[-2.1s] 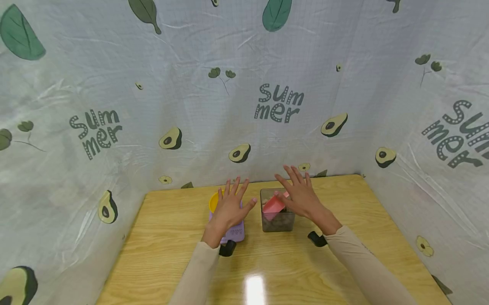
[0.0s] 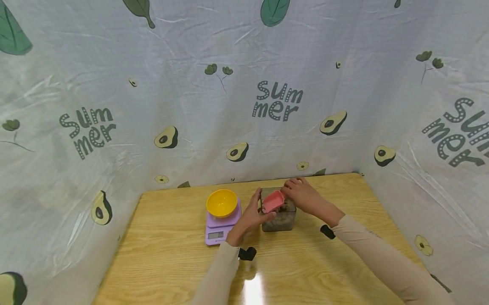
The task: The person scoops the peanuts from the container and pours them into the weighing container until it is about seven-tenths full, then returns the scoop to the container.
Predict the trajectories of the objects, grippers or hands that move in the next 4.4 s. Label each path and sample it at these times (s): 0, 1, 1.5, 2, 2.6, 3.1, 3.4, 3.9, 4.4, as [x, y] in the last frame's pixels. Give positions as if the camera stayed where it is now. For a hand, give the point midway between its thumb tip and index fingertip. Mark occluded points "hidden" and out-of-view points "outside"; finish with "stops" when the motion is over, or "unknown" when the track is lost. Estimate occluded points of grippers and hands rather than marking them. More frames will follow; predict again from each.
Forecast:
pink plastic scoop: [274, 201] [288, 194] [285, 197] [281, 201] [281, 200] [281, 196] [284, 195] [284, 190] [273, 183]
left hand: [265, 199] [270, 199] [270, 198] [270, 198] [269, 197] [269, 198] [269, 198] [265, 194] [240, 184]
right hand: [281, 195] [293, 187] [288, 191] [285, 197] [284, 195] [285, 194] [292, 193] [292, 187] [279, 183]

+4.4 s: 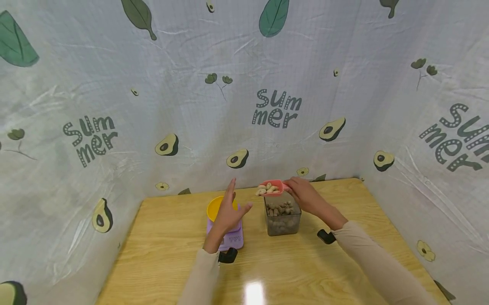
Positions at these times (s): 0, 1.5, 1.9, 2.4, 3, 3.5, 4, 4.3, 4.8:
pink plastic scoop: [273, 188] [231, 202] [233, 198] [250, 193] [277, 189] [287, 197] [290, 200] [287, 201] [284, 205]
left hand: [240, 190] [216, 210] [215, 210] [210, 206] [233, 195] [260, 197] [269, 204] stops
right hand: [279, 188] [237, 197] [237, 193] [258, 192] [286, 189] [296, 196] [295, 195] [292, 196] [287, 198]

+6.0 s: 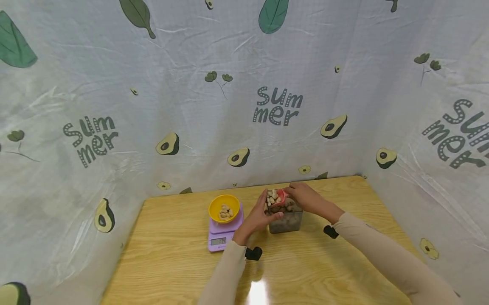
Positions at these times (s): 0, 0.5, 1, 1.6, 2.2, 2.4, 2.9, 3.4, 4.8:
pink plastic scoop: [279, 198] [283, 197] [286, 192] [283, 183] [267, 184] [259, 185] [243, 192] [236, 199] [250, 190]
right hand: [282, 197] [288, 194] [295, 191] [291, 184] [274, 184] [266, 184] [250, 190] [240, 196] [257, 189]

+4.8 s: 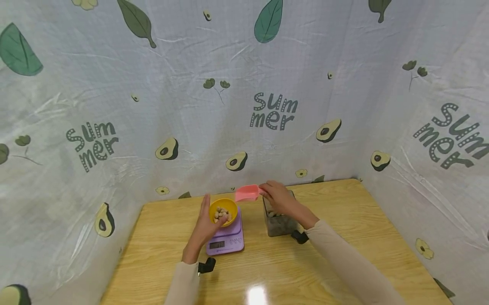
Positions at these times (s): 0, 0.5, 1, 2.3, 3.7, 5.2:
pink plastic scoop: [248, 193] [265, 194] [280, 199] [285, 203] [278, 206] [275, 202]
left hand: [215, 205] [235, 200] [257, 202] [268, 203] stops
right hand: [255, 192] [273, 194] [289, 198] [287, 199] [281, 202] [278, 198]

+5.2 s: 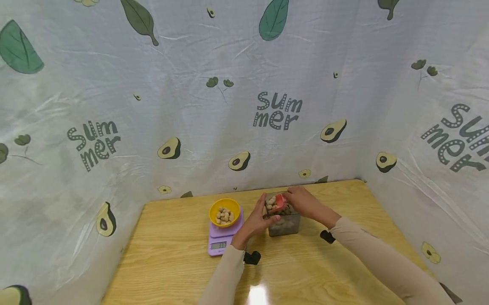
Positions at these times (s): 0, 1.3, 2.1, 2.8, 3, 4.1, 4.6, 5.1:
pink plastic scoop: [278, 203] [288, 197] [270, 187] [247, 189] [241, 193] [238, 197] [245, 196] [263, 189]
left hand: [269, 203] [268, 203] [246, 195] [216, 202] [216, 208] [217, 213] [215, 209] [223, 197]
right hand: [281, 199] [296, 195] [279, 186] [255, 187] [248, 191] [240, 191] [252, 194] [272, 189]

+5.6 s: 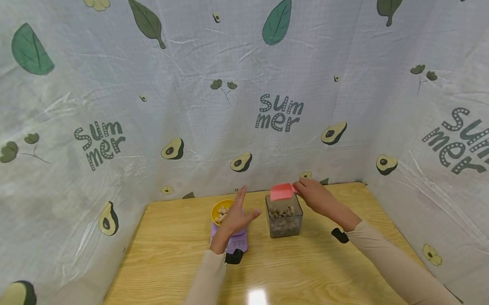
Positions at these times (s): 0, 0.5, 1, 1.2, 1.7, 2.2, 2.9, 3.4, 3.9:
pink plastic scoop: [282, 191] [288, 200] [288, 206] [289, 206] [288, 209] [283, 211] [280, 207] [280, 205] [281, 201]
left hand: [250, 197] [266, 205] [271, 205] stops
right hand: [291, 193] [295, 197] [293, 200] [292, 200] [290, 205] [286, 208] [284, 204] [284, 201] [288, 199]

